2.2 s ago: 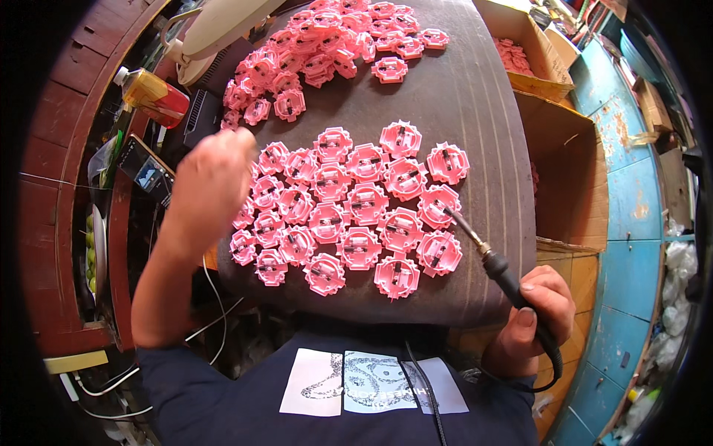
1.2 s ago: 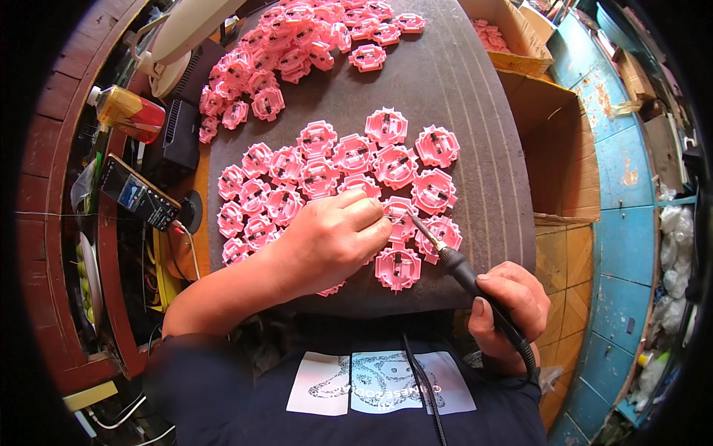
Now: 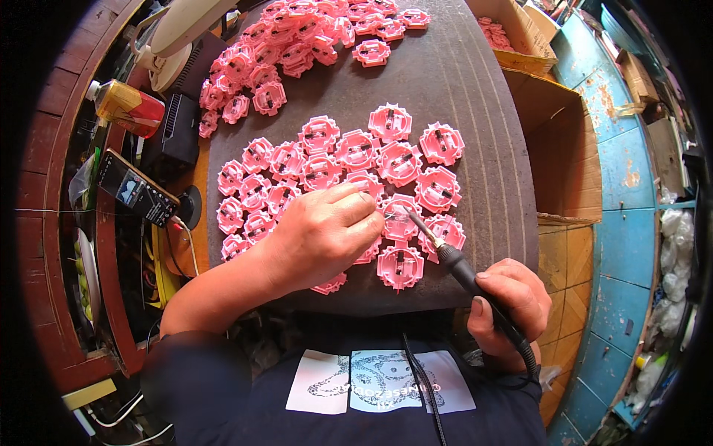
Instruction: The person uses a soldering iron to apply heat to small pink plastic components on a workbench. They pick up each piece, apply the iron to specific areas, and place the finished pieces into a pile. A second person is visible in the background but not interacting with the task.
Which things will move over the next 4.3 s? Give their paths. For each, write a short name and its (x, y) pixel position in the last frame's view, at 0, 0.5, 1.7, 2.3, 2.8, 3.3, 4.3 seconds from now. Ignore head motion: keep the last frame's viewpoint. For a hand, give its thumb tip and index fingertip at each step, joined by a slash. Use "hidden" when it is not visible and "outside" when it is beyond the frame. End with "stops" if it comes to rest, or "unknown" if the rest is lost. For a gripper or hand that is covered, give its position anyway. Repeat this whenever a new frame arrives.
black soldering iron: (460, 268) (451, 267) (451, 266) (455, 267) (452, 265) (462, 280) (485, 284)
left hand: (368, 234)/(372, 222) (369, 234)/(374, 221) (371, 236)/(370, 225) (368, 233)/(376, 215) (371, 234)/(378, 216) (370, 252)/(371, 237) (370, 249)/(380, 236)
right hand: (466, 296)/(481, 275) (457, 296)/(471, 275) (458, 293)/(472, 275) (461, 294)/(475, 273) (460, 295)/(473, 272) (469, 307)/(484, 287) (491, 316)/(509, 294)

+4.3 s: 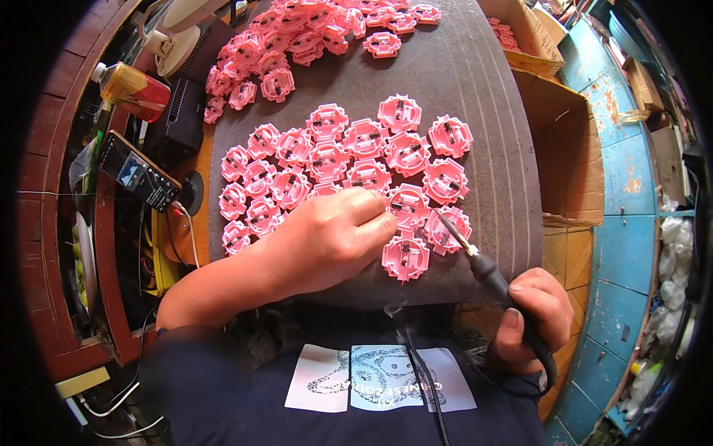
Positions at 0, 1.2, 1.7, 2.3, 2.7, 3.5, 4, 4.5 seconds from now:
black soldering iron: (491, 278) (500, 291) (502, 286) (495, 282) (499, 290) (489, 294) (494, 295) (498, 296)
thin solder wire: hidden (442, 229) (435, 224) (437, 221) (428, 231) (432, 232) (432, 232) (426, 233)
left hand: (375, 240)/(386, 226) (414, 248)/(431, 230) (409, 240)/(423, 223) (409, 236)/(424, 222) (398, 245)/(413, 234) (404, 249)/(417, 235) (406, 246)/(421, 234) (396, 249)/(409, 238)
right hand: (496, 310)/(515, 288) (506, 314)/(521, 300) (506, 313)/(522, 298) (497, 307)/(514, 291) (502, 320)/(518, 302) (493, 318)/(508, 304) unknown

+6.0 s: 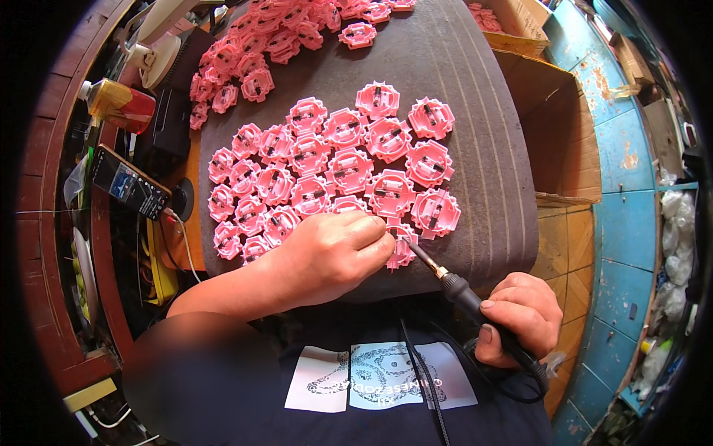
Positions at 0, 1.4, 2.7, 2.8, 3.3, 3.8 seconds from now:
black soldering iron: (465, 297) (466, 311) (451, 304) (450, 305) (493, 299) (318, 342)
thin solder wire: (398, 237) (394, 251) (390, 247) (392, 246) (334, 286) (287, 393)
left hand: (374, 255)/(382, 244) (367, 265)/(377, 255) (366, 270)/(376, 251) (367, 269)/(377, 251) (315, 298)/(320, 292) (287, 391)/(277, 375)
right hand: (473, 322)/(485, 303) (473, 337)/(486, 319) (460, 330)/(470, 310) (460, 331)/(470, 311) (503, 352)/(525, 308) (384, 416)/(372, 347)

